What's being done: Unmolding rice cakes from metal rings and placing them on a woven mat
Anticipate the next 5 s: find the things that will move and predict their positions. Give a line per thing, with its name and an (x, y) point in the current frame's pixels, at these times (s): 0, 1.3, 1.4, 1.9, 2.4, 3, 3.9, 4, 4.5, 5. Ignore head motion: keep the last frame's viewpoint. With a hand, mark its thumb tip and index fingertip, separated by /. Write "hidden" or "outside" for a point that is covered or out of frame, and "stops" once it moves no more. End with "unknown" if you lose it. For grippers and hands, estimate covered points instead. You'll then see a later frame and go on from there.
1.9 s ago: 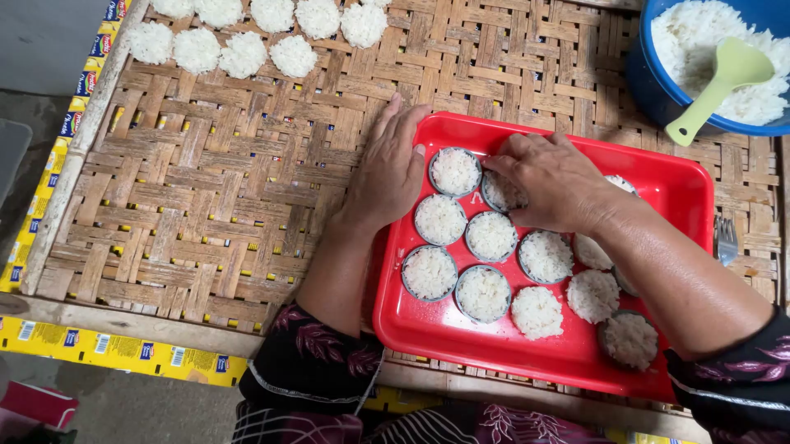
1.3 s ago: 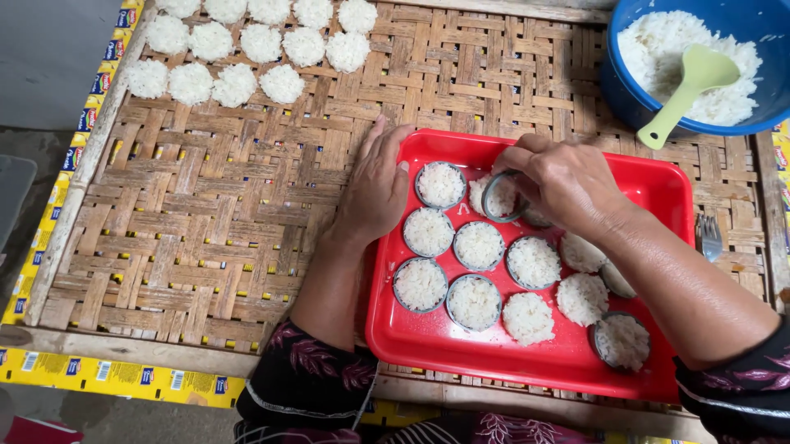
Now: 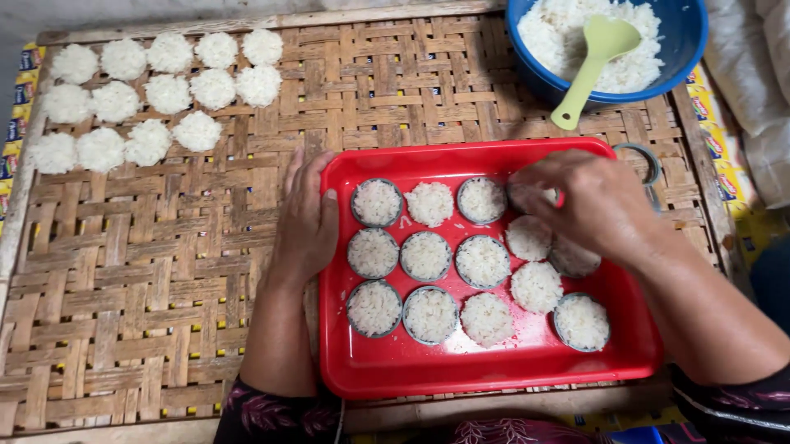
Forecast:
gray ring mold: (481, 199) (660, 150) (645, 156) (633, 144) stops
gray ring mold: (533, 191) (533, 191) (533, 191) (533, 191) (523, 187) (624, 170) (658, 204) stops
gray ring mold: (483, 261) (483, 261) (483, 261) (483, 261) (483, 261) (483, 261) (483, 261) (477, 262) (478, 268) (553, 233)
right hand: (527, 200)/(523, 183) (652, 172)/(663, 138) (642, 176)/(655, 144) (545, 191)/(562, 168) (514, 214)/(556, 156) (647, 162)/(656, 161) (516, 282)/(482, 230) (502, 282)/(464, 231) (499, 290)/(470, 240) (578, 217)/(572, 198)

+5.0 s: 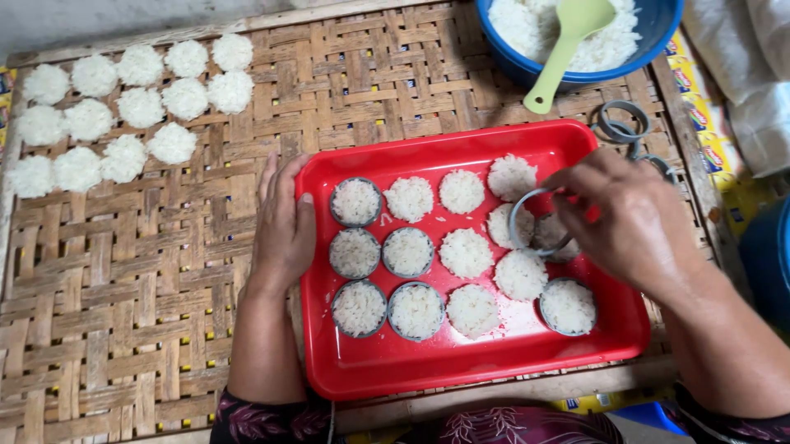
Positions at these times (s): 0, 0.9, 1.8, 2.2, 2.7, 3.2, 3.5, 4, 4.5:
gray ring mold: (541, 222) hidden hidden (636, 217) stops
gray ring mold: (563, 236) (563, 238) (663, 159) (626, 151) (570, 138) stops
gray ring mold: (407, 252) (407, 252) (407, 252) (407, 252) (411, 253) (410, 259) (406, 258) (403, 244) (477, 212)
right hand: (563, 205)/(555, 186) (575, 267)/(557, 205) (694, 145)/(696, 131) (694, 135)/(689, 121) (441, 271)/(409, 234) (433, 279)/(396, 236) (428, 278)/(386, 233) (422, 263)/(415, 247) (524, 237)/(503, 227)

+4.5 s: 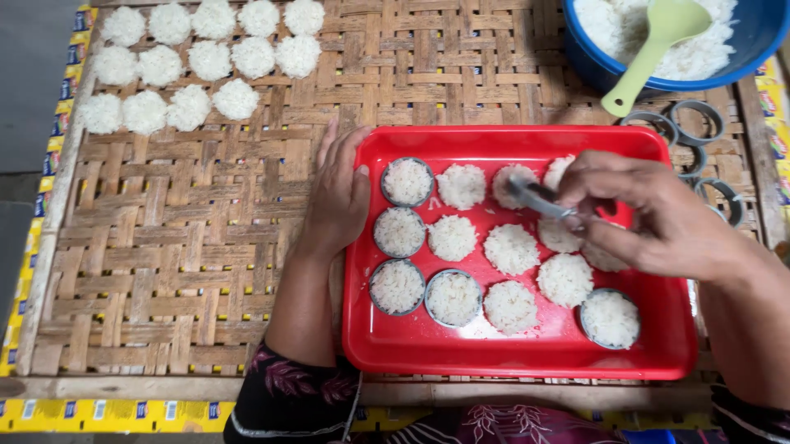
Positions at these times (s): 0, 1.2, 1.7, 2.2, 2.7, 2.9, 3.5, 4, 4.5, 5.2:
gray ring mold: (541, 200) (699, 187) (699, 187) hidden hidden hidden hidden hidden hidden hidden
gray ring mold: (406, 181) (406, 181) (406, 181) (411, 188) (418, 192) (424, 193) (607, 181) (712, 165) hidden hidden
gray ring mold: (400, 232) (400, 232) (400, 232) (400, 232) (400, 232) (400, 232) (400, 232) (400, 232) (409, 237) (415, 243)
left hand: (361, 173)/(368, 131) (359, 174)/(366, 132) (360, 174)/(367, 129) (362, 169)/(368, 130) (366, 167)/(368, 131) (366, 168)/(369, 130) (361, 170)/(363, 130) (372, 161)/(373, 125) (370, 169)/(368, 131) (367, 171)/(366, 135)
right hand: (588, 231)/(566, 217) (454, 222)/(429, 228) (442, 235)/(438, 233) (430, 208)/(408, 174) (434, 213)/(395, 170) (420, 187)/(411, 170) (625, 163)/(623, 146) (767, 150)/(740, 137) (442, 260)/(405, 221) (430, 264)/(390, 214)

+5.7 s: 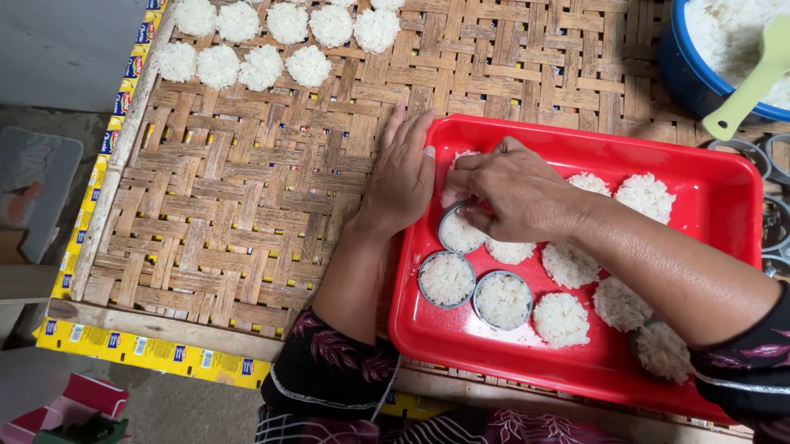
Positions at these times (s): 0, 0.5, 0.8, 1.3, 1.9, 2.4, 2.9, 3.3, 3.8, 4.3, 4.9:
gray ring mold: (464, 227) (478, 226) (581, 204) outside hidden hidden hidden hidden hidden hidden hidden
gray ring mold: (446, 279) (446, 279) (446, 279) (446, 279) (442, 275) (439, 285) (444, 294) (671, 222) outside hidden hidden
right hand: (466, 217)/(469, 204) (483, 207)/(485, 197) (611, 189)/(616, 180) outside (472, 307)/(438, 243) (465, 302)/(434, 249) (449, 281)/(444, 265) (700, 196)/(712, 183) outside (530, 312)/(489, 251) (521, 309)/(504, 269)

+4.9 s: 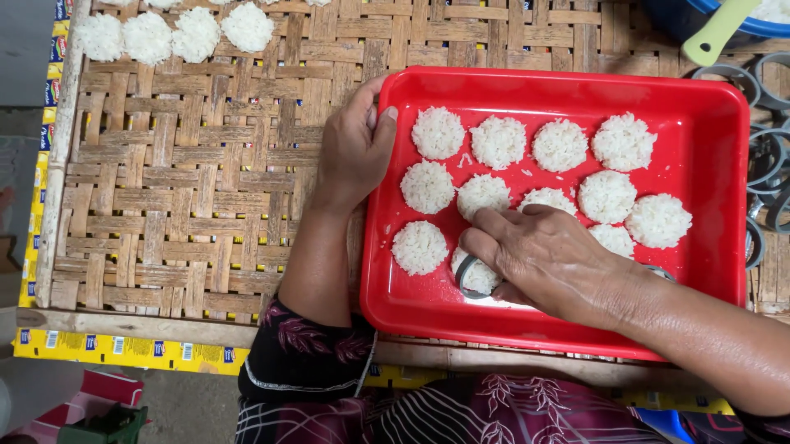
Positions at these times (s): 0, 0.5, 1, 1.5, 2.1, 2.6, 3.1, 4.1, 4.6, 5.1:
red plastic tray: (555, 210) (555, 210) (555, 210) (555, 210) (555, 210) (555, 210) (555, 210) (564, 207) (563, 220) (581, 200)
gray ring mold: (479, 274) (702, 187) outside outside stops
gray ring mold: (655, 277) (655, 277) (655, 277) (666, 293) (667, 297) outside outside (789, 207) stops
left hand: (387, 115)/(390, 80) (398, 113)/(405, 77) (400, 105)/(403, 71) (406, 114)/(411, 80) (407, 114)/(413, 81) (402, 106)/(408, 73) (405, 102)/(405, 66) (388, 105)/(388, 73) (396, 120)/(395, 90) (446, 99)/(452, 35)
right hand: (499, 282)/(479, 242) (730, 175)/(746, 161) outside (665, 308)/(691, 250) (662, 321)/(704, 262) outside outside unknown

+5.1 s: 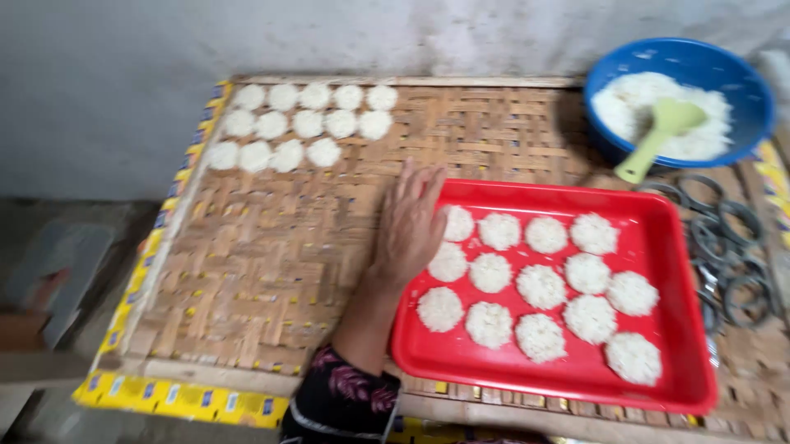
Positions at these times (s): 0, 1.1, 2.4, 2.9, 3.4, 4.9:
red plastic tray: (552, 291) (552, 291) (544, 293) (425, 286) (385, 292) (344, 285)
left hand: (444, 211)/(446, 170) (418, 214)/(424, 176) (405, 237)/(398, 204) (314, 242)/(309, 204) (284, 260)/(283, 222) (277, 256)/(272, 224)
right hand: (750, 213)/(760, 205) outside unknown

